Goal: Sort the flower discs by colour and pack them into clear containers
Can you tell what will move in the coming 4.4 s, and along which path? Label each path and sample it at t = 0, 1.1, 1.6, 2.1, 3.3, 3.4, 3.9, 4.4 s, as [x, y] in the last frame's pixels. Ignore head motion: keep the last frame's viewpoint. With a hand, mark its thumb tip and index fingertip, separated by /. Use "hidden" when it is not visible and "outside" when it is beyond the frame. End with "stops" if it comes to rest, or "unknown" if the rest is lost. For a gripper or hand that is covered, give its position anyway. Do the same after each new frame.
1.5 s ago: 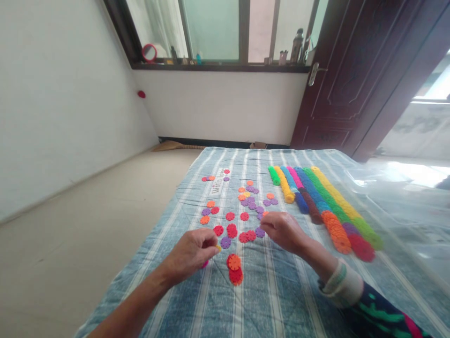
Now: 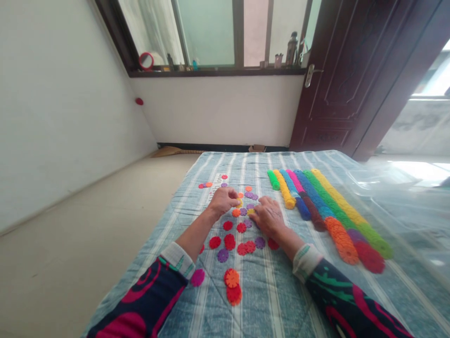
yellow flower disc: [240, 203] [248, 223] [271, 211] [288, 203] [290, 203] [291, 204] [292, 206] [293, 209]
yellow flower disc: [250, 212] [250, 222] [272, 211] [289, 203] hidden hidden hidden hidden
left hand: [241, 204]/[238, 201] [248, 217]/[247, 216] [270, 209]/[265, 209] [287, 208]/[286, 201] [292, 207]/[289, 208] [291, 207]/[289, 209] [243, 205]/[244, 206] [203, 217]/[201, 221]
right hand: [250, 213]/[255, 215] [249, 226]/[250, 219] [268, 214]/[269, 213] [291, 202]/[286, 201] [294, 205]/[289, 206] [294, 206]/[289, 206] [285, 209]/[282, 212] [274, 242]/[278, 250]

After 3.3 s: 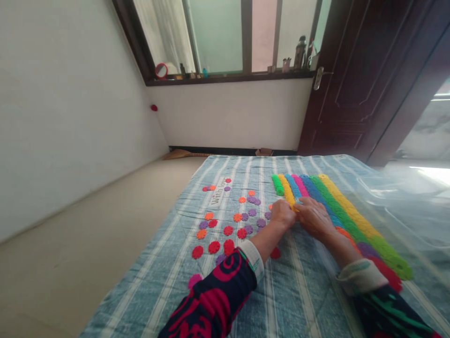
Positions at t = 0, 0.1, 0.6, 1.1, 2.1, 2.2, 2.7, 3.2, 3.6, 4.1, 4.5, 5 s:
left hand: [296, 214]/[294, 215] [296, 214]/[294, 216] [245, 211]/[245, 211] [205, 221]/[203, 224] [206, 222]/[206, 221] [206, 222]/[206, 221] [204, 224]/[205, 224] [205, 228]/[205, 225] [205, 227]/[205, 225] [234, 212]/[235, 215] [241, 219]/[244, 218] [251, 211]/[254, 210]
right hand: [298, 213]/[294, 212] [299, 213]/[294, 213] [288, 216]/[285, 219] [276, 251]/[279, 259] [277, 247]/[280, 258] [278, 246]/[280, 258] [286, 238]/[282, 238] [286, 240]/[281, 241] [286, 239]/[280, 240] [282, 213]/[278, 217] [277, 213]/[279, 215] [268, 213]/[271, 213]

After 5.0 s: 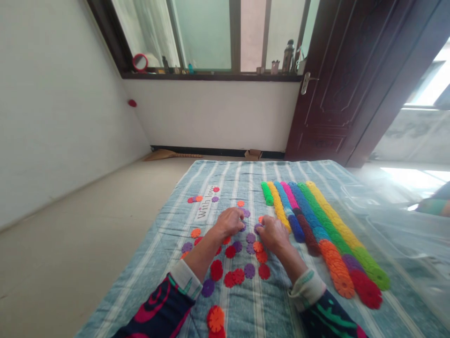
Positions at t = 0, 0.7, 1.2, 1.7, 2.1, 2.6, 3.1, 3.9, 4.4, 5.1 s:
stack of purple flower discs: [245, 213] [244, 212] [241, 209] [240, 211] [244, 214] [251, 213] [268, 201] [271, 201] [272, 206] [272, 206]
purple flower disc: [257, 228] [257, 227] [248, 216] [244, 214] [245, 215] [250, 214] [267, 201] [271, 202] hidden hidden
left hand: [242, 225]/[245, 224] [238, 212]/[243, 208] [239, 213]/[242, 206] [238, 215]/[238, 212] [240, 215]/[242, 213] [247, 219]/[253, 220] [266, 202]/[269, 204] [266, 204]/[269, 202] [239, 245]/[238, 244] [216, 278]/[213, 278]
right hand: [259, 226]/[262, 226] [258, 228]/[259, 228] [249, 217]/[248, 217] [247, 214]/[247, 212] [247, 217]/[247, 216] [252, 215]/[249, 214] [290, 194]/[286, 194] [281, 202]/[278, 205] [251, 236]/[252, 235] [257, 250]/[255, 247]

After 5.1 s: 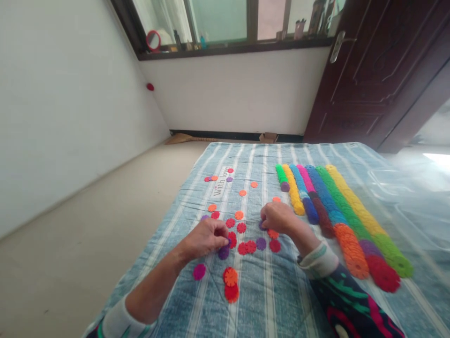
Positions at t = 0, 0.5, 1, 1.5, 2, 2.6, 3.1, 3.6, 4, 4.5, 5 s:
purple flower disc: [224, 253] [225, 258] [202, 228] [205, 222] [204, 223] [256, 208] [256, 205] [277, 187] [283, 187] stops
purple flower disc: [205, 219] [205, 219] [205, 219] [206, 221] [206, 221] [256, 208] [256, 205] [276, 188] [283, 187] hidden hidden
purple flower disc: [261, 243] [261, 243] [259, 246] [259, 246] [256, 242] [258, 209] [258, 205] [276, 188] [283, 187] hidden hidden
left hand: [228, 244]/[226, 244] [221, 260]/[219, 261] [202, 230]/[199, 232] [204, 223]/[202, 223] [205, 223]/[203, 223] [251, 210]/[256, 212] [254, 210]/[258, 212] [273, 189]/[277, 191] [281, 188]/[285, 191] [253, 179]/[255, 181] [224, 182]/[228, 181]
right hand: [267, 226]/[265, 223] [265, 227]/[261, 228] [265, 244]/[261, 244] [265, 242]/[260, 244] [261, 244]/[260, 243] [261, 210]/[258, 211] [261, 209]/[256, 207] [297, 180]/[294, 181] [296, 183]/[293, 185] [288, 188]/[285, 190] [272, 198]/[270, 203]

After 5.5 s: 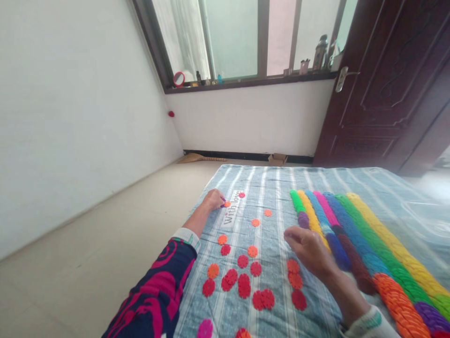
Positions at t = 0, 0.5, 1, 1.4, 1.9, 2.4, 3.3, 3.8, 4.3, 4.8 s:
purple flower disc: [223, 204] [225, 206] [216, 207] [254, 212] [310, 221] stops
left hand: [224, 206]/[225, 204] [226, 210]/[226, 206] [217, 207]/[216, 205] [254, 211]/[255, 211] [305, 220]/[307, 222] [304, 221]/[306, 221] [244, 252]/[241, 259] [239, 271]/[233, 280] [241, 285]/[236, 288] [243, 289]/[238, 289]
right hand: [288, 237]/[286, 244] [288, 238]/[286, 245] [322, 215]/[319, 217] [326, 213]/[323, 215] [325, 213]/[322, 216] [321, 219]/[317, 222] [293, 261]/[292, 256] [305, 267]/[301, 262] [303, 299]/[305, 293] [274, 297]/[271, 296]

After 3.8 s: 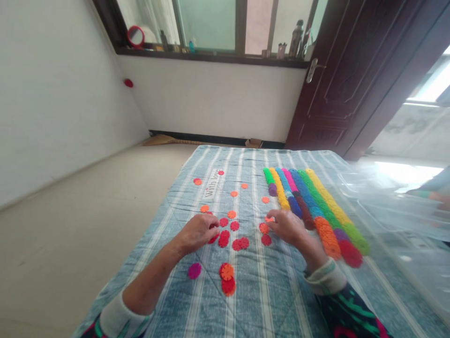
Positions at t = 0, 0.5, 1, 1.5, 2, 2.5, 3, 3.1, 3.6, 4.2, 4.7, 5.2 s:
stack of red flower discs: [224, 238] [224, 238] [224, 238] [225, 236] [225, 229] [234, 224] [240, 226] [241, 224] [260, 208] [274, 186] [276, 190] [275, 190]
bunch of red flower discs: [240, 244] [240, 244] [239, 244] [238, 244] [236, 245] [244, 232] [243, 226] [244, 225] [262, 208] [275, 186] [276, 190] [276, 190]
left hand: [218, 231]/[213, 237] [220, 241]/[216, 243] [221, 243]/[218, 242] [223, 238]/[220, 239] [227, 231]/[223, 232] [232, 226]/[232, 228] [238, 230]/[235, 230] [241, 229]/[239, 229] [259, 211]/[259, 214] [272, 189]/[271, 193] [273, 190]/[273, 195] [270, 190]/[273, 190]
right hand: [269, 222]/[267, 220] [267, 242]/[268, 239] [246, 244]/[244, 245] [246, 243]/[244, 245] [239, 244]/[237, 242] [245, 237]/[247, 237] [244, 232]/[244, 231] [244, 231]/[244, 230] [260, 214]/[259, 212] [279, 214]/[274, 212] [279, 215]/[273, 216] [278, 215]/[272, 217]

